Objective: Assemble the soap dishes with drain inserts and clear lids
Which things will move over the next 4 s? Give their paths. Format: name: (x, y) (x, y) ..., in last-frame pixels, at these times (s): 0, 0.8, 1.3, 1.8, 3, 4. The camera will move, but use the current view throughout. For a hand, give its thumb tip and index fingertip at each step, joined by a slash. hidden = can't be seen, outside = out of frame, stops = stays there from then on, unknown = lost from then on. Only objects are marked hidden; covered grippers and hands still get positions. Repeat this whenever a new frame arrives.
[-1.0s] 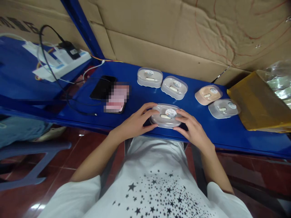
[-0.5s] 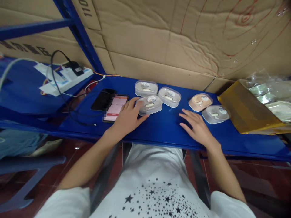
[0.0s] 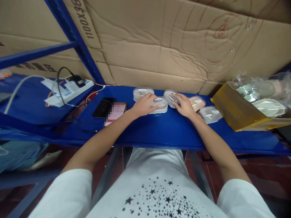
clear plastic lid: (158, 102) (153, 106) (153, 106) (160, 110) hidden hidden
grey drain insert: (158, 107) (158, 107) (158, 107) (159, 114) (161, 114) (167, 117)
grey drain insert: (143, 94) (143, 94) (143, 94) (143, 94) (151, 98) (150, 97)
clear plastic lid: (171, 97) (178, 94) stops
peach drain insert: (196, 104) (196, 104) (196, 104) (196, 104) (189, 100) (201, 103)
grey drain insert: (210, 115) (210, 115) (210, 115) hidden (195, 121) (195, 121)
left hand: (161, 106)/(158, 100) (142, 98)/(144, 91) (145, 94)/(146, 91) (160, 118)/(164, 106) (150, 100)/(150, 98) (168, 128)/(169, 117)
right hand: (173, 101)/(172, 95) (195, 109)/(187, 100) (198, 94)/(198, 91) unknown

